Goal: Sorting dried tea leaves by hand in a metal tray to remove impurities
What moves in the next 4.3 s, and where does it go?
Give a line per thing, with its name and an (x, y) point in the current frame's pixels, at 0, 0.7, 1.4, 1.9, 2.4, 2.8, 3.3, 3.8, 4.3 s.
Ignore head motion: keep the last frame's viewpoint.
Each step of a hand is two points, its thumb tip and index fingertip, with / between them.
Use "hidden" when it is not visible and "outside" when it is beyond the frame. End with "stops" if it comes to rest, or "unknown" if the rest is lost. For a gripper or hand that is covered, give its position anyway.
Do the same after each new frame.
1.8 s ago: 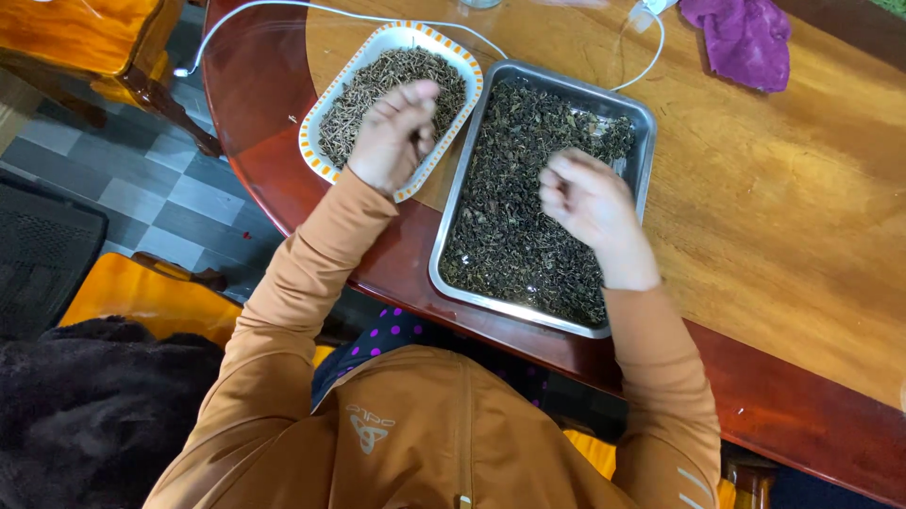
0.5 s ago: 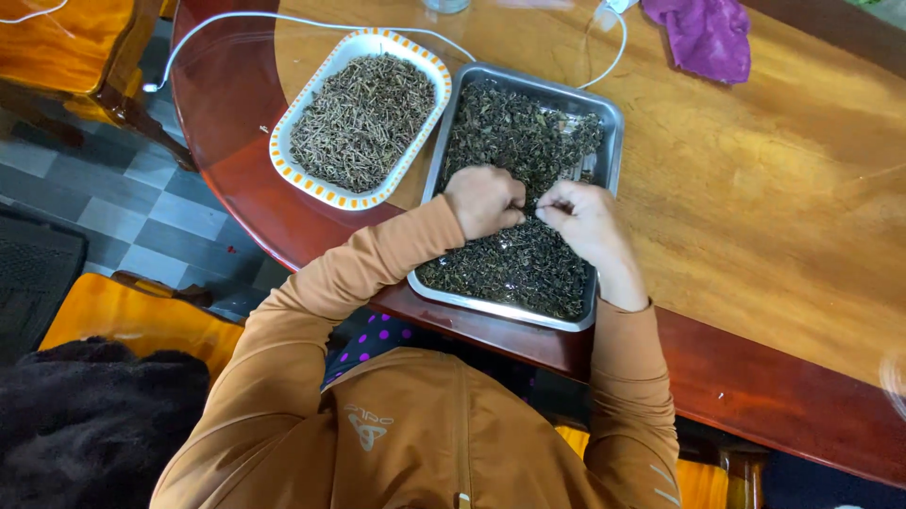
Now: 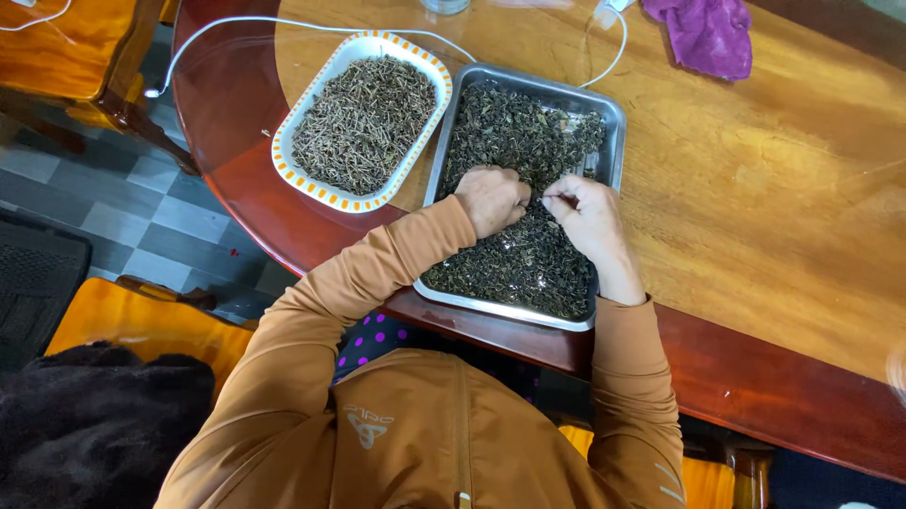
left hand: (524, 212)/(520, 207) (515, 159)/(516, 162) (523, 196)/(525, 194) (512, 209)/(506, 207) (532, 186)/(529, 183) (519, 164)/(515, 170) (527, 187)/(525, 179) (522, 242)/(529, 232) (519, 249)/(522, 247)
right hand: (548, 200)/(545, 192) (527, 242)/(523, 236) (560, 192)/(551, 198) (562, 199)/(564, 193) (515, 243)/(515, 243) (517, 249)/(516, 242) (541, 219)/(538, 219) (533, 230)/(534, 223) (544, 213)/(543, 202)

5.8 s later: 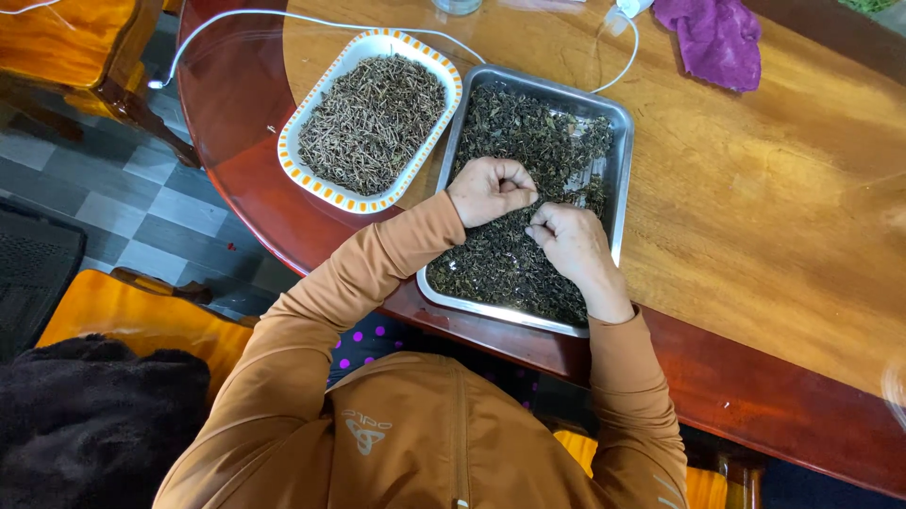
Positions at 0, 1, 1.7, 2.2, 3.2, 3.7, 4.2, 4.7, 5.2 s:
left hand: (535, 198)/(534, 192) (500, 123)/(502, 117) (529, 216)/(532, 208) (523, 183)/(523, 187) (513, 171)/(515, 168) (524, 201)/(525, 201) (541, 164)/(539, 174) (522, 173)/(528, 172) (529, 201)/(536, 198)
right hand: (532, 228)/(530, 223) (582, 197)/(587, 193) (578, 194)/(579, 198) (556, 207)/(555, 206) (545, 215)/(541, 214) (550, 209)/(548, 206) (558, 204)/(556, 201) (566, 206)/(563, 207) (543, 216)/(542, 209)

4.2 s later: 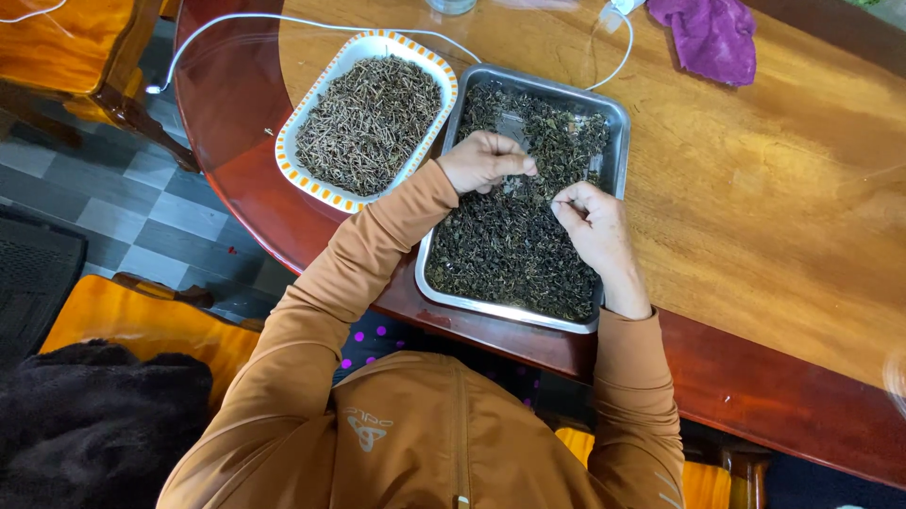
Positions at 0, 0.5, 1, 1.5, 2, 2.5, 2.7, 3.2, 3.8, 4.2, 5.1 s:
left hand: (535, 164)/(534, 173) (517, 172)/(524, 172) (525, 200)/(532, 197) (530, 216)/(534, 213) (509, 196)/(514, 194) (510, 185)/(512, 182) (512, 171)/(514, 167) (510, 177)/(512, 181) (523, 175)/(531, 176) (522, 183)/(525, 180) (537, 202)/(536, 202)
right hand: (553, 203)/(551, 200) (561, 205)/(558, 206) (539, 215)/(538, 208) (570, 192)/(565, 198) (550, 199)/(548, 191) (545, 200)/(542, 191) (550, 192)/(549, 186) (574, 181)/(573, 184) (576, 186)/(569, 179) (555, 200)/(545, 197) (563, 195)/(555, 189)

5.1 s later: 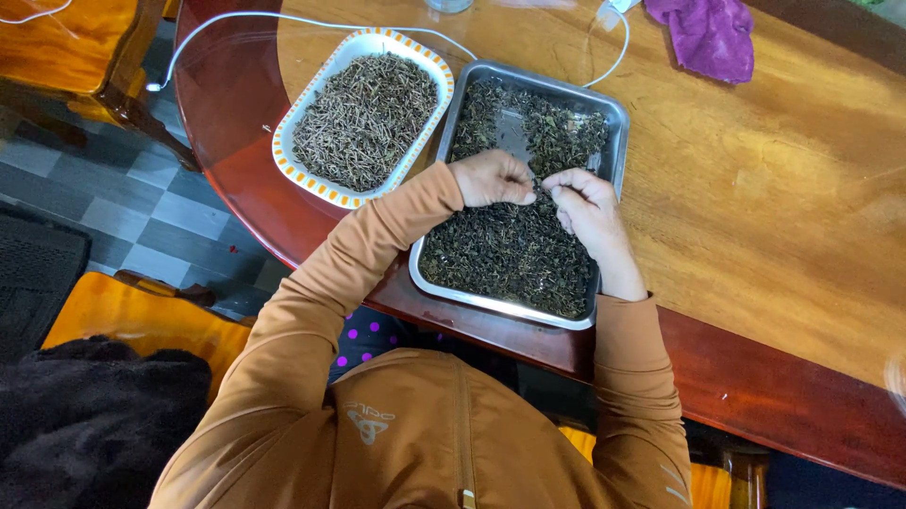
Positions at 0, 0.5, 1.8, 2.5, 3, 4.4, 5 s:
left hand: (530, 197)/(530, 197) (511, 195)/(514, 188) (519, 196)/(522, 201) (524, 185)/(529, 187) (520, 185)/(522, 188) (505, 201)/(512, 196) (512, 178)/(499, 188)
right hand: (556, 190)/(548, 185) (518, 226)/(517, 223) (577, 190)/(566, 192) (538, 213)/(534, 200) (546, 203)/(544, 198) (575, 190)/(567, 183) (555, 230)/(551, 222)

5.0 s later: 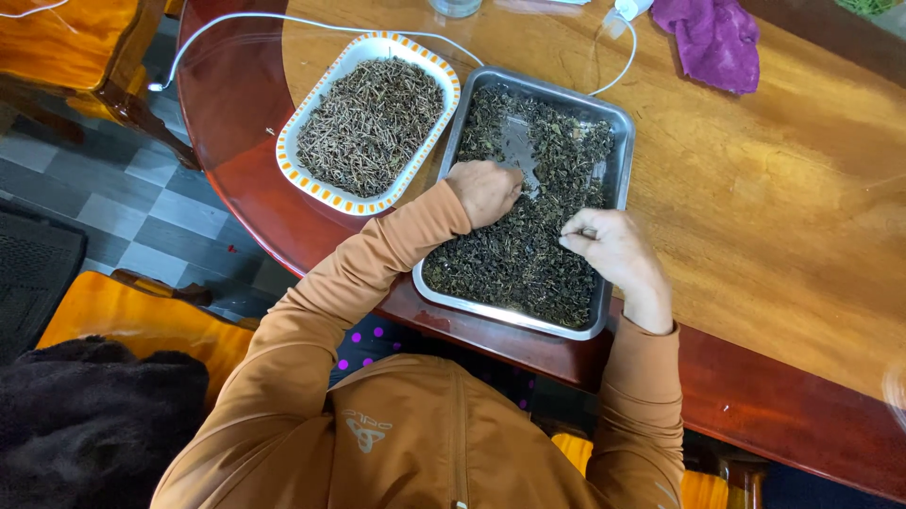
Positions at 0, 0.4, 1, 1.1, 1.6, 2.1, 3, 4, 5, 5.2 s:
left hand: (519, 186)/(505, 195) (546, 270)/(544, 271) (536, 274)/(532, 276) (538, 274)/(533, 276) (551, 264)/(552, 269) (501, 119)/(508, 115) (518, 142)/(520, 132) (523, 141)/(525, 133) (517, 218)/(522, 203) (515, 214)/(516, 207)
right hand: (562, 240)/(558, 232) (557, 228)/(555, 219) (557, 213)/(568, 190) (552, 216)/(553, 200) (586, 178)/(590, 163) (551, 183)/(549, 178) (530, 175)/(529, 167) (497, 220)/(496, 198) (555, 195)/(551, 187) (553, 196)/(547, 191)

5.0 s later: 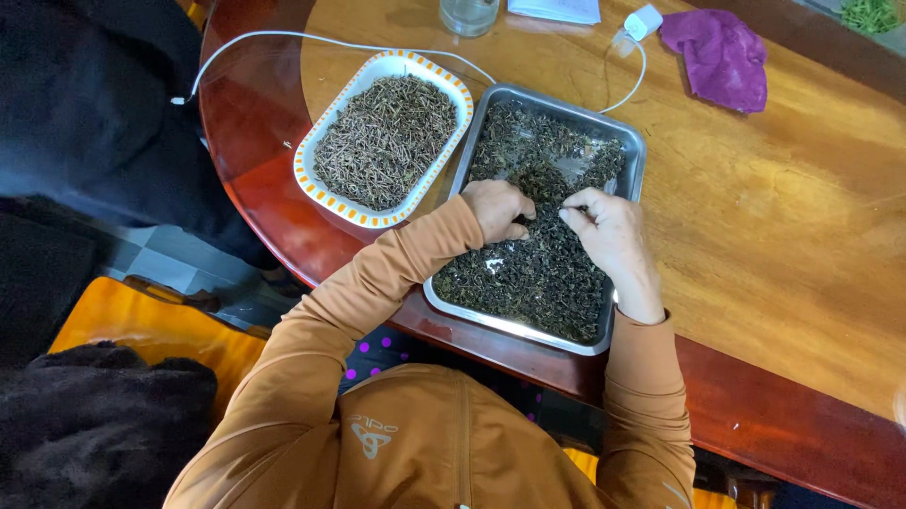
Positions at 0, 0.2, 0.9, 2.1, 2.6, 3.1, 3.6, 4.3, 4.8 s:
left hand: (527, 233)/(532, 218) (525, 229)/(526, 222) (531, 219)/(527, 214) (537, 203)/(529, 203) (539, 208)/(535, 206) (531, 175)/(536, 179) (502, 142)/(506, 153) (483, 129)/(486, 142) (480, 130)/(483, 139)
right hand: (566, 212)/(562, 204) (564, 213)/(559, 208) (553, 221)/(550, 215) (549, 211)/(560, 215) (564, 201)/(567, 209) (602, 175)/(590, 171) (564, 198)/(563, 193) (518, 203)/(526, 203) (489, 121)/(504, 116)

